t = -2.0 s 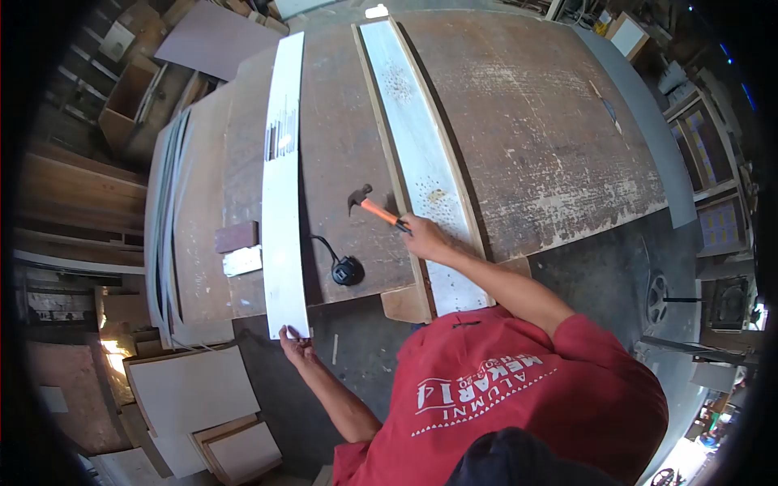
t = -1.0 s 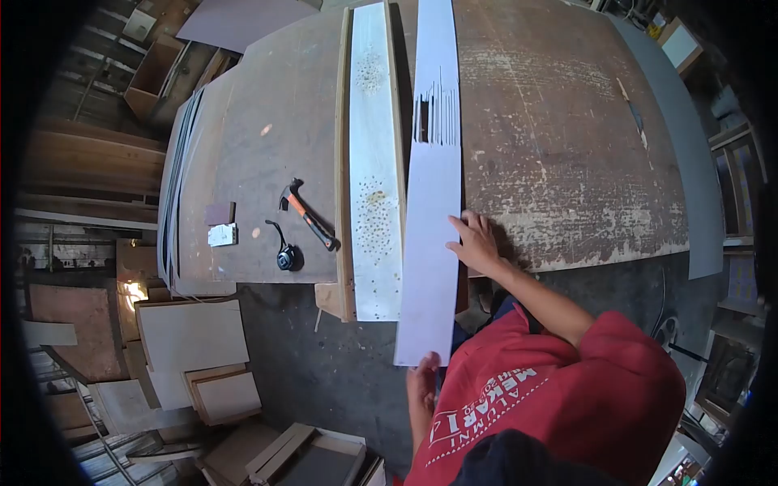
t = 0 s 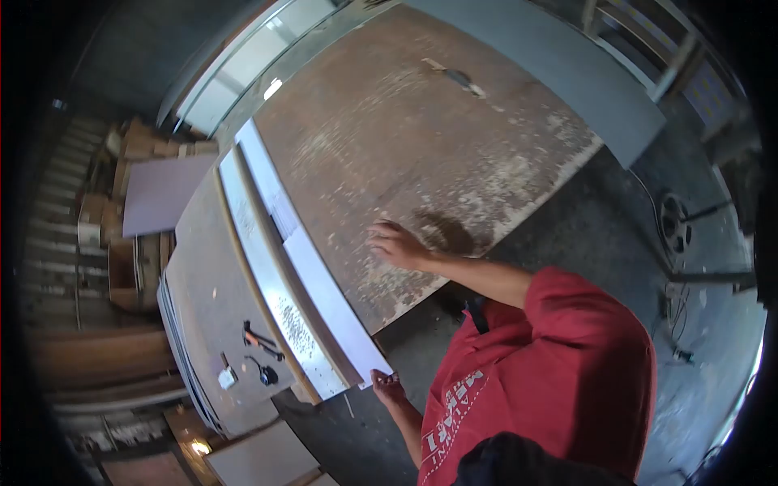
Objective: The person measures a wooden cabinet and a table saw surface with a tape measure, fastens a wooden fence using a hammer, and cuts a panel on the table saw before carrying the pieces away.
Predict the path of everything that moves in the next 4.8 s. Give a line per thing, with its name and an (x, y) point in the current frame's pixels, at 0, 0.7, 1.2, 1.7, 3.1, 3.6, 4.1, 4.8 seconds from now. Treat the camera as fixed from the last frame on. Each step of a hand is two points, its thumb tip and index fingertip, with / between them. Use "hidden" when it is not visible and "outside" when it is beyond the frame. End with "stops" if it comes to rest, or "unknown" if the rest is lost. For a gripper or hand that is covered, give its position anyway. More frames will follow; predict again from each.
long white slotted strip: (300, 249) (270, 203) stops
large grey laminate panel: (565, 67) (565, 67) (570, 76) (568, 79) (572, 100) (522, 181) (494, 195) (506, 175)
left hand: (369, 374)/(374, 368) (530, 358)/(522, 356) (595, 275)/(584, 274) (618, 194)/(607, 191) (651, 120)/(640, 116) (579, 236)/(581, 237) (559, 245)/(561, 248) (537, 244)/(537, 241)
right hand: (375, 251)/(371, 242) (644, 169)/(638, 175) (645, 144)/(643, 150) (647, 134)/(642, 139) (698, 120)/(695, 117) (623, 89)/(618, 87) (622, 98)/(622, 87) (639, 137)/(640, 140)

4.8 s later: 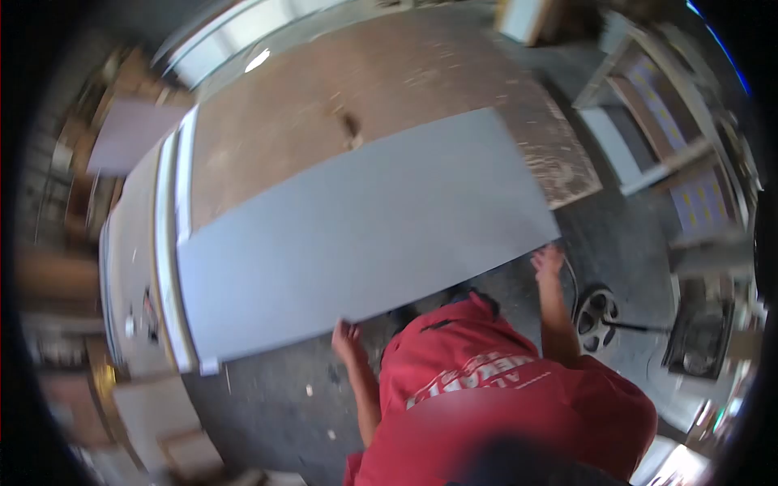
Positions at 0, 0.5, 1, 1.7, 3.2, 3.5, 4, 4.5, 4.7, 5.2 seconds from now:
large grey laminate panel: (365, 237) (356, 234) (356, 234) (356, 234) (356, 234) (356, 234) (356, 234) (356, 234) (356, 234) (325, 257)
left hand: (336, 322)/(343, 318) (363, 323)/(369, 322) (387, 329)/(390, 331) (397, 344)/(395, 340) (391, 306)/(399, 305) (389, 307)/(397, 305) (386, 306)/(395, 304) (390, 310)/(395, 307) (386, 323)/(386, 320) (311, 347)/(288, 324)
right hand: (548, 242)/(552, 244) (507, 291)/(507, 299) (496, 283)/(495, 284) (518, 273)/(514, 276) (564, 185)/(549, 194) (563, 182)/(550, 191) (563, 182)/(552, 192) (563, 183)/(547, 189) (562, 182)/(548, 192) (499, 237)/(504, 225)

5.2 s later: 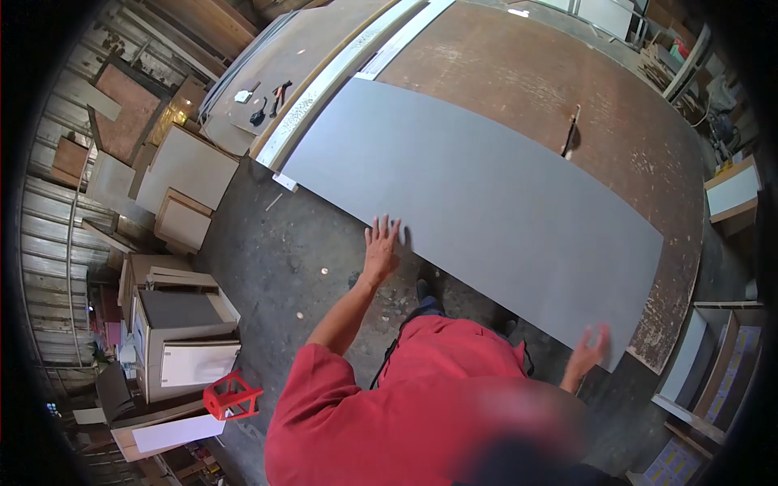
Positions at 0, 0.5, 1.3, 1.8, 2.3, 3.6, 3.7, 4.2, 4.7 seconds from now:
large grey laminate panel: (480, 207) (472, 192) (482, 177) (489, 168) (488, 164) (517, 114) (517, 112) (526, 104) (534, 91)
left hand: (391, 253)/(396, 219) (366, 220)/(389, 199) (374, 206)/(396, 186) (391, 198)/(408, 169) (391, 189)/(410, 165) (432, 120)/(450, 107) (434, 118)/(452, 104) (441, 110)/(459, 93) (448, 97)/(468, 83)
right hand: (590, 329)/(601, 325) (460, 279)/(463, 263) (470, 263)/(470, 248) (481, 239)/(480, 226) (475, 234)/(477, 225) (516, 157)/(517, 149) (518, 154)/(519, 146) (524, 139)/(525, 132) (529, 122)/(531, 117)

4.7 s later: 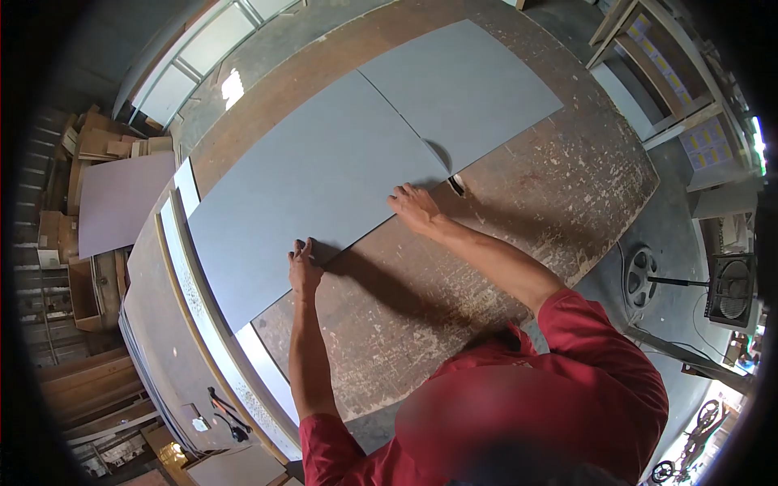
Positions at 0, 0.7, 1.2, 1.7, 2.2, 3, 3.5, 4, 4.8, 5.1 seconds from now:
large grey laminate panel: (353, 158) (286, 151) (279, 137) stops
square grey laminate piece: hidden (460, 88) (460, 88) (460, 88) (460, 88) (518, 84) (599, 89) (585, 86) outside outside
left hand: (317, 272)/(309, 237) (283, 217)/(283, 194) (324, 285)/(335, 275) (540, 328)/(540, 314) (603, 230)/(602, 218) (612, 113)/(593, 95) (650, 133)/(643, 114) (629, 111)/(619, 96) (612, 3)/outside outside
right hand: (402, 207)/(397, 199) (459, 321)/(454, 313) (587, 284)/(584, 279) (632, 213)/(618, 209) (622, 215)/(614, 217) (642, 214)/(633, 216) (664, 234)/(663, 236) (666, 204)/(664, 206) (622, 23)/(614, 27) outside

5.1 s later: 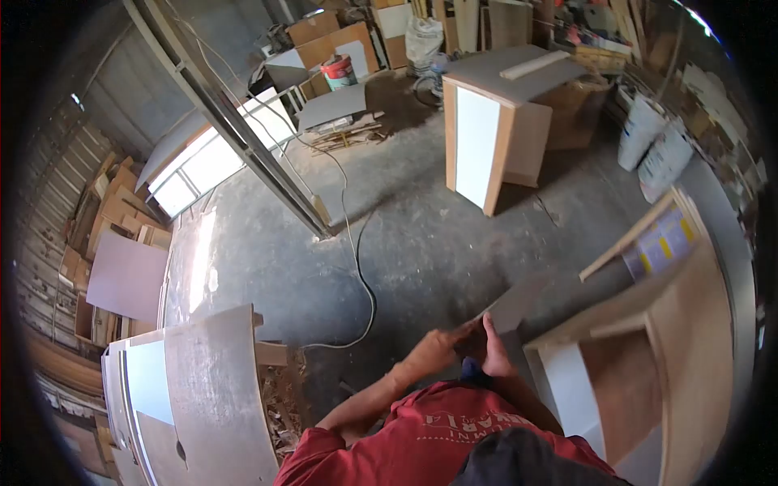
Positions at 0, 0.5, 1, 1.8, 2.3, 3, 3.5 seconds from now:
square grey laminate piece: (498, 316) (398, 111) (342, 64) (320, 72) (322, 87) (315, 91) hidden
left hand: (453, 350)/(473, 322) (427, 173)/(426, 149) (336, 168)/(335, 167) (348, 136)/(350, 139) (368, 131)/(369, 137) (418, 164)/(418, 171) (438, 184)/(439, 187)
right hand: (488, 317)/(466, 320) (429, 150)/(431, 161) (372, 72)/(378, 80) (349, 88)/(354, 91) (364, 102)/(368, 98) (353, 156)/(355, 157) (347, 214)/(348, 213)

